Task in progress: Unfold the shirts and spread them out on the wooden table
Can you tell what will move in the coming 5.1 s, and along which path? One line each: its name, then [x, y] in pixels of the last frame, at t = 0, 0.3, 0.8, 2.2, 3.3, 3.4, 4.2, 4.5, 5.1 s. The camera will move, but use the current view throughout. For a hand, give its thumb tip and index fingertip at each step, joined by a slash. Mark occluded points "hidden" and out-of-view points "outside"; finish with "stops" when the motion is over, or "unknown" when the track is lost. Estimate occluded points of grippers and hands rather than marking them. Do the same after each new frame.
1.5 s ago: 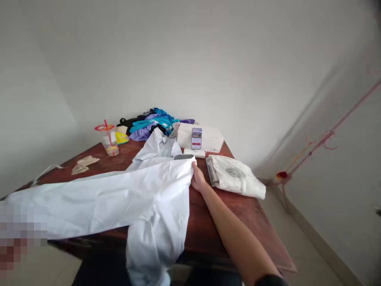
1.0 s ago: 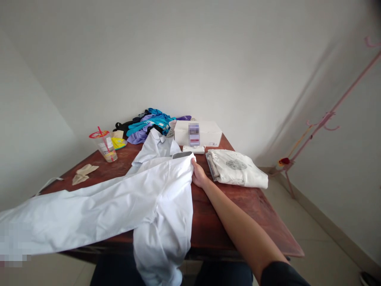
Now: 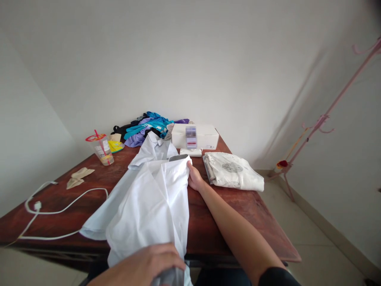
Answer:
white long-sleeved shirt: [154, 211] [153, 215] [154, 216] [171, 210] [173, 209] [172, 210] [171, 211] [171, 211] [166, 206]
left hand: outside/[189, 277] [130, 199]/[125, 188] [149, 183]/[150, 173] [166, 168]/[169, 167] [172, 174]/[173, 166] [171, 175]/[174, 165] [174, 175]/[176, 164] [174, 175]/[176, 165] [171, 171]/[164, 155]
right hand: [187, 161]/[180, 163] [185, 161]/[179, 163] [178, 168]/[175, 164] [177, 169]/[173, 169] [176, 169]/[174, 168] [176, 169]/[173, 168] [177, 166]/[172, 167] [181, 163]/[171, 166] [170, 172]/[167, 177]

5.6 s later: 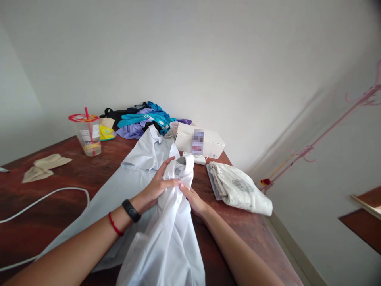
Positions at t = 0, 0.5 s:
right hand: [180, 185]/[171, 181] [171, 202]/[166, 186]

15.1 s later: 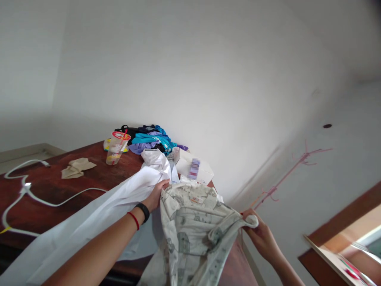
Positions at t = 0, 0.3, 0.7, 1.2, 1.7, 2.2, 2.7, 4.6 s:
cream patterned pajama shirt: [193, 238] [198, 236] [192, 242] [193, 241] [199, 258] [164, 238] [161, 244] [179, 242]
right hand: [244, 223]/[243, 225] [241, 233]/[239, 228] [209, 267]/[206, 254] [212, 267]/[208, 253] [225, 264]/[244, 251] [183, 279]/[183, 250] [179, 270]/[182, 240] [215, 257]/[211, 240]

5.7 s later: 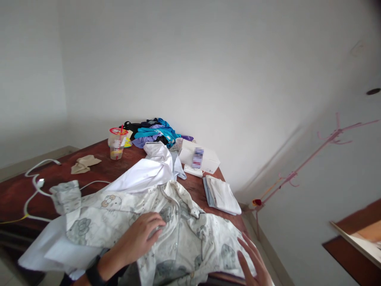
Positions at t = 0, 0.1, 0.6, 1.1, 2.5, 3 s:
cream patterned pajama shirt: [174, 234] [174, 237] [174, 233] [177, 232] [172, 241] [174, 245]
left hand: [159, 229]/[167, 227] [159, 230]/[166, 228] [147, 197]/[148, 188] [141, 180]/[137, 184] [154, 200]/[156, 193] [167, 205]/[166, 204]

